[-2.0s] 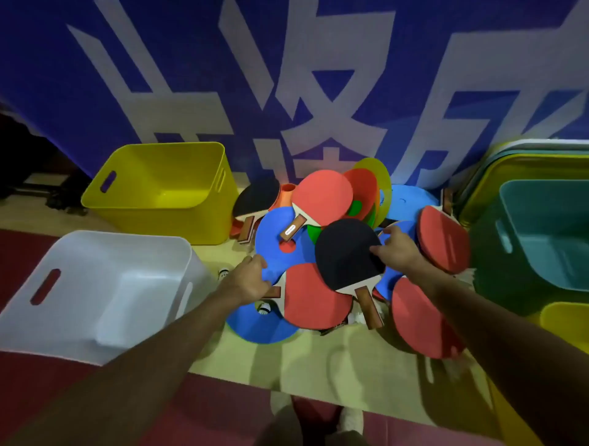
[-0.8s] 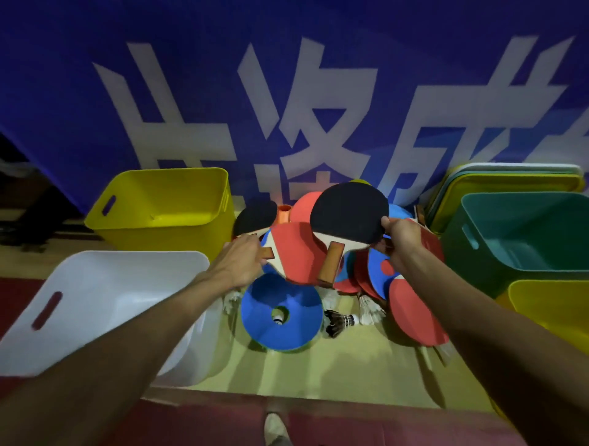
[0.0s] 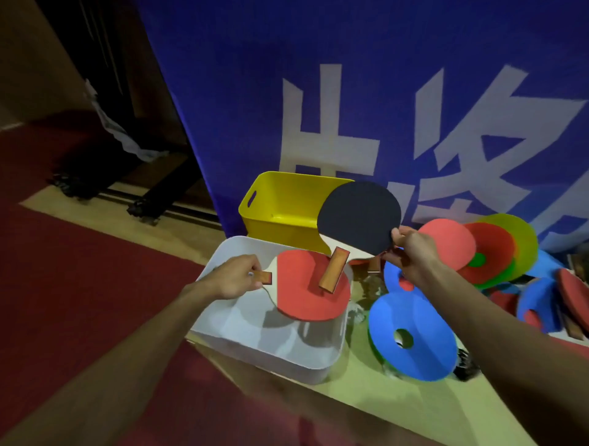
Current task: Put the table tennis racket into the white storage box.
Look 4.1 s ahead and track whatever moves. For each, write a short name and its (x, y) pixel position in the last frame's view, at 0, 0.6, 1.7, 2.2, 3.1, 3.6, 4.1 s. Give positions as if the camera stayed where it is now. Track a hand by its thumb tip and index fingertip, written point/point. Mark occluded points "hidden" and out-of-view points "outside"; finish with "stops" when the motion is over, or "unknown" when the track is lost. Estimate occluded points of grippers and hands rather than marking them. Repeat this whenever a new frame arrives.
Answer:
red table tennis racket: (306, 285) (288, 316) (278, 343) stops
black table tennis racket: (357, 222) (334, 249) (279, 243) (282, 279) (296, 321) stops
left hand: (260, 281)/(260, 274) (265, 307)/(255, 303) (252, 282)/(244, 280) (240, 295)/(241, 284) (265, 311)/(266, 304) (294, 255)/(305, 253) (367, 245)/(379, 244)
right hand: (389, 234)/(386, 231) (362, 248)/(360, 245) (300, 249)/(305, 247) (317, 258)/(316, 253) (347, 271)/(347, 265) (370, 270)/(366, 266) (421, 290)/(421, 283)

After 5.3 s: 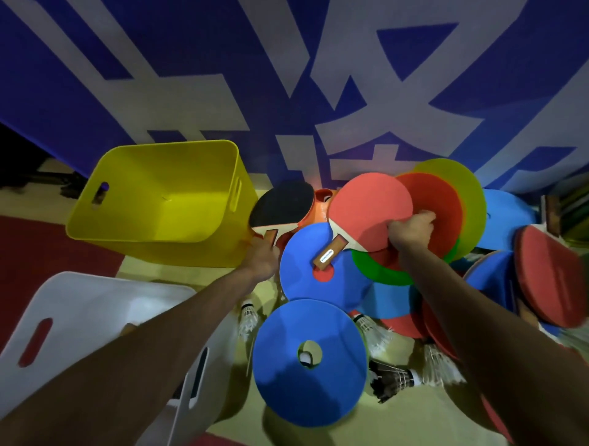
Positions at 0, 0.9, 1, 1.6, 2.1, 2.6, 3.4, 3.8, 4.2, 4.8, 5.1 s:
black table tennis racket: (281, 208) (213, 139) (161, 154) (84, 347) (144, 376) (144, 386) (88, 441) stops
red table tennis racket: (367, 213) (337, 160) (315, 149) (186, 180) (153, 260) (122, 296) (97, 315) (127, 328) (156, 358) (170, 358) (171, 340)
left hand: (274, 249)/(281, 235) (155, 201)/(165, 206) (105, 218)/(109, 220) (28, 345)/(22, 346) (102, 363)/(109, 356) (98, 385)/(115, 365) (81, 353)/(54, 355) (88, 352)/(69, 343) (97, 351)/(102, 345) (114, 336)/(135, 320) (87, 330)/(105, 316)
right hand: (393, 223)/(418, 215) (377, 183)/(377, 179) (355, 176)/(351, 172) (215, 211)/(225, 201) (176, 288)/(181, 275) (139, 311)/(141, 299) (114, 341)/(118, 334) (155, 333)/(167, 312) (153, 327)/(166, 314) (158, 342)/(170, 321) (152, 331)/(159, 312)

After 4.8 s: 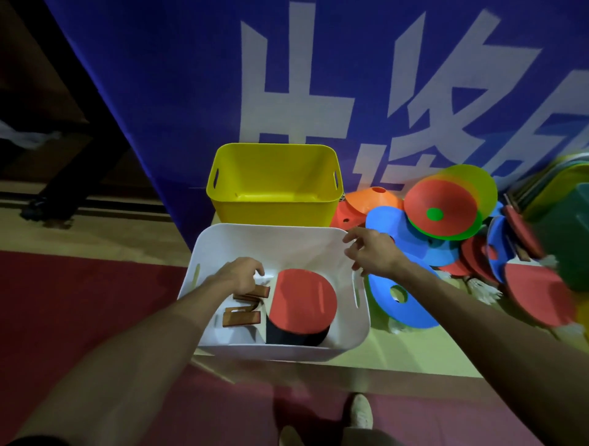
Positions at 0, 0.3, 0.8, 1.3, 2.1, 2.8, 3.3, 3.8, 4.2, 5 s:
red table tennis racket: (298, 301) (297, 289) stops
red table tennis racket: (523, 230) (523, 230) (523, 230) (523, 230) (532, 223) (541, 192) (563, 190) (572, 167) (531, 152) (356, 177)
red table tennis racket: (538, 292) (538, 292) (538, 292) (538, 292) (538, 292) (538, 292) (540, 280) (543, 268) (510, 233) (338, 246)
left hand: (252, 283)/(262, 273) (262, 260)/(272, 251) (386, 209)/(397, 204) (511, 225)/(515, 224) (525, 227)/(537, 226) (523, 251)/(529, 250) unknown
right hand: (349, 248)/(344, 241) (347, 240)/(340, 233) (438, 236)/(431, 230) (539, 254)/(532, 250) (546, 238)/(551, 236) (582, 208)/(579, 206) outside outside (578, 188)/(574, 167) (407, 201)/(397, 176)

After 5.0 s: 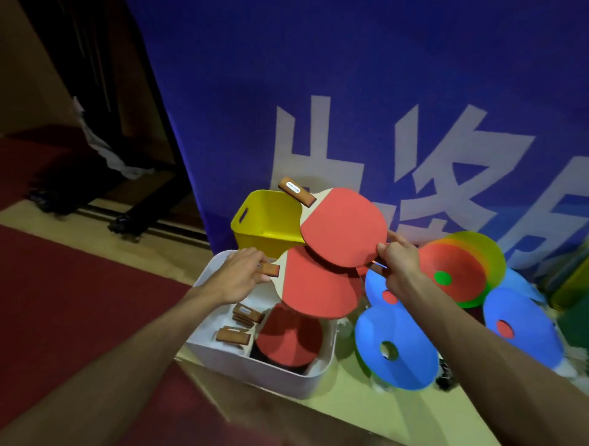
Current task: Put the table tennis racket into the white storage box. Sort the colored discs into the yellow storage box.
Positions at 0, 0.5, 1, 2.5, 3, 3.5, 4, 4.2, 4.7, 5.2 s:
red table tennis racket: (341, 226) (323, 255) (324, 279) (286, 319) (286, 331) stops
red table tennis racket: (316, 282) (288, 318) (285, 341) (286, 363) stops
blue disc cone: (395, 349) (395, 349) (395, 349) (395, 349) (395, 349) (395, 349) (395, 349) (390, 348) (415, 333) (429, 294)
yellow disc cone: hidden hidden hidden hidden hidden hidden hidden hidden (416, 368) (399, 357)
left hand: (270, 275)/(267, 262) (247, 312)/(245, 303) (246, 338)/(248, 327) (237, 299)/(250, 293) (263, 299)/(268, 287) (308, 283)/(317, 273) (388, 316)/(395, 311) (388, 324)/(393, 320) (377, 326)/(381, 325) (376, 347)/(362, 338)
right hand: (379, 252)/(376, 230) (359, 270)/(355, 248) (361, 278)/(357, 268) (342, 286)/(339, 280) (351, 302)/(347, 297) (378, 307)/(375, 299) (427, 350)/(445, 353) (427, 352)/(435, 350) (463, 321)/(456, 316) (486, 308)/(487, 308)

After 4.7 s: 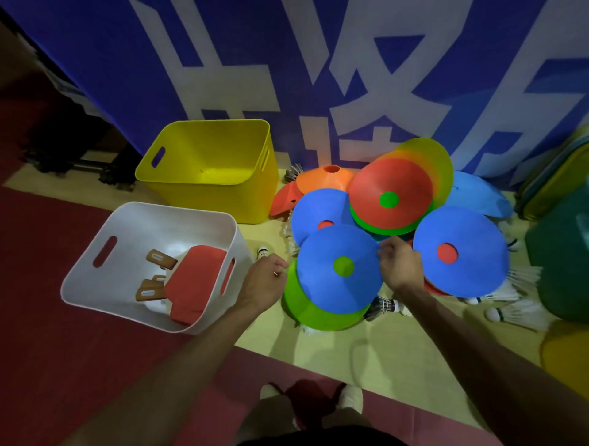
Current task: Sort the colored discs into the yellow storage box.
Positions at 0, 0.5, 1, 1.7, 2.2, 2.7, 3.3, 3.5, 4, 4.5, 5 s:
blue disc cone: (341, 268) (360, 223) (359, 196) (312, 120) (251, 127) (231, 146) (226, 178) stops
yellow disc cone: (318, 308) (324, 291) (321, 272) (251, 152) (235, 163) (235, 167) (235, 167) (235, 167) (235, 167) (235, 167) hidden
green disc cone: hidden hidden (330, 291) (330, 291) (330, 291) (330, 291) (330, 291) (330, 291) (330, 291) (327, 288) (322, 264)
left hand: (277, 269)/(286, 267) (296, 285)/(285, 276) (298, 242)/(296, 240) (202, 140)/(201, 137) (190, 156)/(192, 150) (162, 144)/(169, 138) (207, 159)/(216, 153) (241, 178)/(252, 171) (299, 255)/(296, 246) (300, 283)/(290, 278) (293, 245)/(287, 240)
right hand: (384, 253)/(380, 248) (410, 237)/(411, 237) (406, 216)/(410, 217) (330, 152)/(337, 145) (258, 139)/(269, 137) (234, 150)/(241, 146) (288, 173)/(287, 165) (320, 192)/(316, 186) (376, 247)/(373, 244) (394, 271)/(392, 271) (383, 272)/(378, 268)

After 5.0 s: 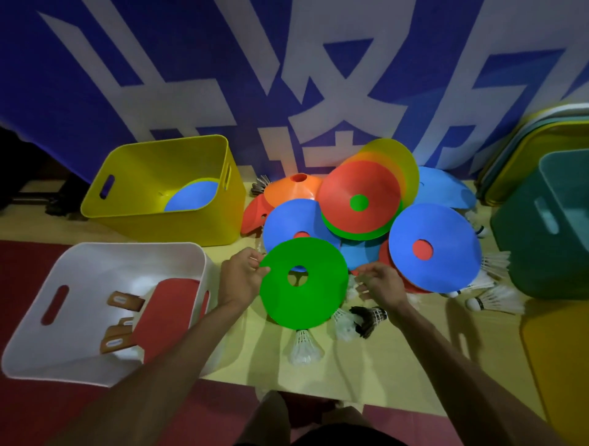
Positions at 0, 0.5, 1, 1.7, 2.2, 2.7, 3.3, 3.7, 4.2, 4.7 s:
green disc cone: (303, 281) (246, 216) (222, 187) (149, 150) (177, 184) (154, 199) hidden hidden hidden hidden
blue disc cone: (298, 226) (314, 239) (301, 248) (249, 147) (229, 136) (192, 155) (191, 197) stops
left hand: (270, 266)/(263, 262) (202, 219)/(192, 213) (179, 202)/(169, 197) (117, 171)/(112, 158) (150, 192)/(147, 180) (124, 188)/(127, 175) (143, 183)/(146, 170) (222, 203)/(231, 198) (273, 247)/(266, 246) (280, 247)/(275, 247)
right hand: (365, 279)/(359, 276) (323, 254)/(329, 269) (332, 257)/(333, 262) (271, 151)/(267, 154) (251, 150)/(248, 145) (207, 160)/(212, 156) (254, 204)/(252, 198) (325, 230)/(323, 223) (366, 237)/(360, 232) (373, 231)/(368, 229)

